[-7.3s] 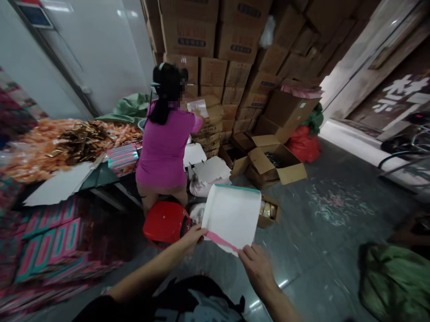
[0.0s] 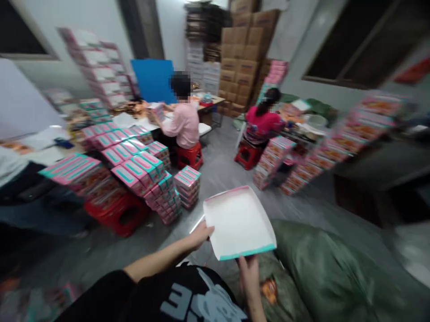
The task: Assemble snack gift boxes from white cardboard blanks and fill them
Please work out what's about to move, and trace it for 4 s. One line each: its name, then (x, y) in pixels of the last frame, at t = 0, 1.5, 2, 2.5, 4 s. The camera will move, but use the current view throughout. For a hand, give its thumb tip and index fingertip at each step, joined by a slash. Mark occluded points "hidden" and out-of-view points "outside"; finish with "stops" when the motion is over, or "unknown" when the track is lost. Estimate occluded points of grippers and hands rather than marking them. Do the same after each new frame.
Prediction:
white cardboard box blank with pink and teal edges: (239, 224) (407, 168) (385, 106) (390, 104) hidden
left hand: (216, 227)/(214, 230) (393, 137)/(393, 141) (403, 148)/(398, 153) unknown
right hand: (240, 249)/(244, 238) (413, 177)/(416, 181) (414, 108)/(403, 110) (394, 120)/(386, 121) (324, 124)/(318, 122)

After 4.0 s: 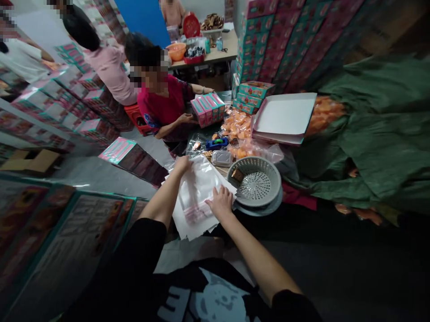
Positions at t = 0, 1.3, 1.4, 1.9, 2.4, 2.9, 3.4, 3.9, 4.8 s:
right hand: (206, 199)/(214, 187) (218, 198)/(215, 186) (219, 192)/(215, 182) (214, 181)/(210, 174) (209, 183)/(206, 177) (207, 180)/(205, 178) (200, 167)/(200, 167) stops

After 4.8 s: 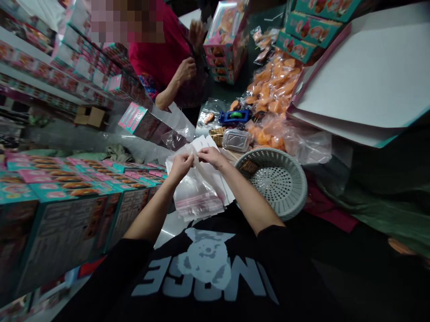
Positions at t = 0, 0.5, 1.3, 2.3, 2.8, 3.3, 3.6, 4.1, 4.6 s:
left hand: (193, 155)/(194, 163) (192, 156)/(193, 163) (193, 161)/(192, 169) (187, 155)/(186, 158) (188, 149)/(184, 156) (186, 149)/(183, 156) (190, 150)/(187, 154) (196, 158)/(194, 157) (192, 151)/(191, 153)
right hand: (196, 155)/(197, 158) (195, 155)/(197, 158) (196, 152)/(189, 152) (196, 154)/(192, 154) (192, 154)/(187, 152) (198, 157)/(188, 156) (203, 160)/(193, 161) (204, 160)/(197, 159) (207, 163)/(197, 162)

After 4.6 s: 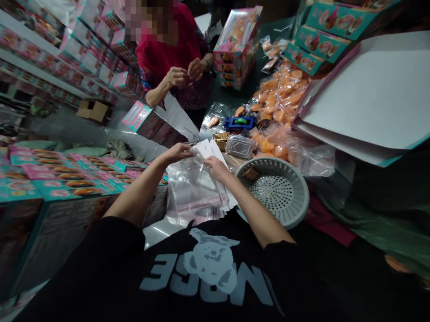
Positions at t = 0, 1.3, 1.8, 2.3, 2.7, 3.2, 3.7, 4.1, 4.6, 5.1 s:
bunch of clear plastic bags with pink strips: (193, 186) (194, 188) (192, 187) (196, 188) (194, 189) (201, 182) (199, 181) (200, 181) (219, 150) (244, 148)
left hand: (196, 155)/(194, 156) (193, 161)/(192, 162) (189, 159)/(188, 158) (185, 161)/(185, 159) (194, 161)/(193, 161) (197, 194)/(196, 181) (197, 196)/(191, 189) (194, 195)/(190, 194) (196, 195)/(190, 191) (205, 210)/(203, 196)
right hand: (209, 168)/(200, 165) (212, 186)/(212, 190) (214, 207)/(214, 208) (218, 218)/(214, 217) (205, 180)/(209, 164) (200, 160)/(203, 154) (188, 161)/(193, 160) (199, 157)/(205, 159) (232, 134)/(239, 139) unknown

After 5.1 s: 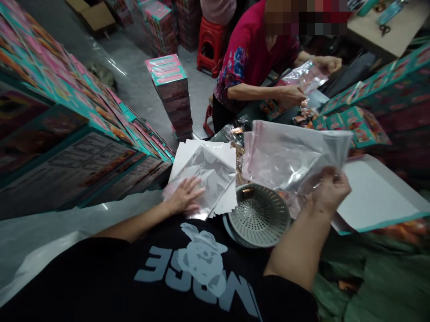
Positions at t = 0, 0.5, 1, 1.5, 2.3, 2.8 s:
bunch of clear plastic bags with pink strips: (274, 175) (349, 208) (270, 209) (132, 249) outside outside
left hand: (198, 204)/(202, 190) (219, 212)/(223, 196) (196, 177)/(223, 179) (93, 255)/(108, 240) outside outside

